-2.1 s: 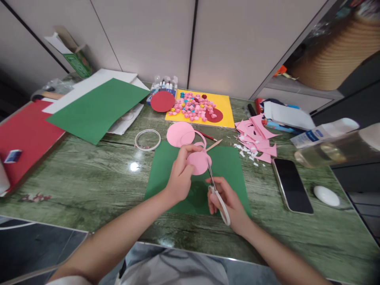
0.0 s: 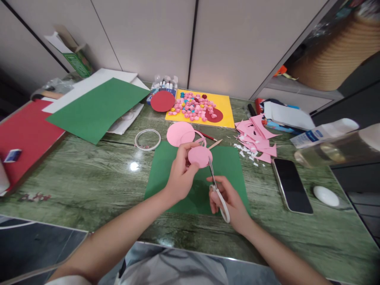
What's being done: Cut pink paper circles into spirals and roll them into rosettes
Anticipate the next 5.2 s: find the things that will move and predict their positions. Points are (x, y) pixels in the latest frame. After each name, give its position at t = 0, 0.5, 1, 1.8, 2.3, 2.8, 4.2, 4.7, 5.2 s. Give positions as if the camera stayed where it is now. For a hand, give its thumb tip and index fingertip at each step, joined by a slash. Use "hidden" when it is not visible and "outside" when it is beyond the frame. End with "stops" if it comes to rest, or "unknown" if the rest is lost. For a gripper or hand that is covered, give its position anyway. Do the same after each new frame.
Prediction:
white-handled scissors: (217, 189) (216, 189) (217, 191) (217, 190) (216, 189) (217, 190) (215, 186) (215, 186) (223, 185)
pink paper circle with spiral strip: (200, 157) (200, 156) (201, 162) (201, 161) (200, 159) (200, 159) (198, 157) (197, 156) (208, 153)
left hand: (196, 165)/(198, 148) (196, 164)/(198, 147) (196, 170)/(206, 154) (195, 169)/(205, 153) (194, 167)/(201, 149) (194, 165)/(199, 149) unknown

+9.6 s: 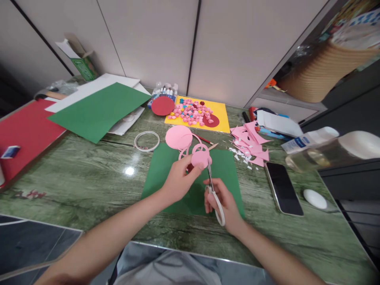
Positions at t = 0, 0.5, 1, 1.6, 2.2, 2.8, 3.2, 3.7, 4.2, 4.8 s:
left hand: (202, 165)/(204, 167) (203, 166)/(205, 167) (199, 162)/(197, 168) (202, 165)/(199, 174) (198, 162)/(196, 169) (203, 165)/(204, 166) (202, 171)/(203, 173) (200, 167)/(197, 173) (197, 163)/(195, 169) (199, 161)/(196, 167)

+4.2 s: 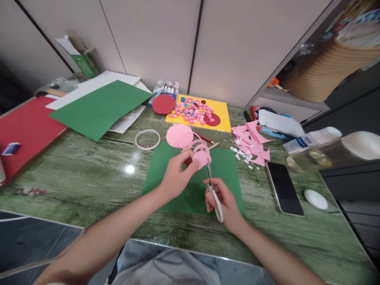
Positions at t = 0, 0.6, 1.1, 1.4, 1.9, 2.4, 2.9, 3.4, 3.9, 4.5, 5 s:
left hand: (198, 161)/(196, 168) (200, 160)/(197, 165) (200, 160)/(198, 165) (198, 157)/(195, 162) (204, 162)/(202, 166) (203, 167)/(203, 170) (202, 162)/(198, 168) (199, 159)/(196, 164) (204, 163)/(199, 168) (198, 159)/(196, 163) (195, 157)/(195, 160)

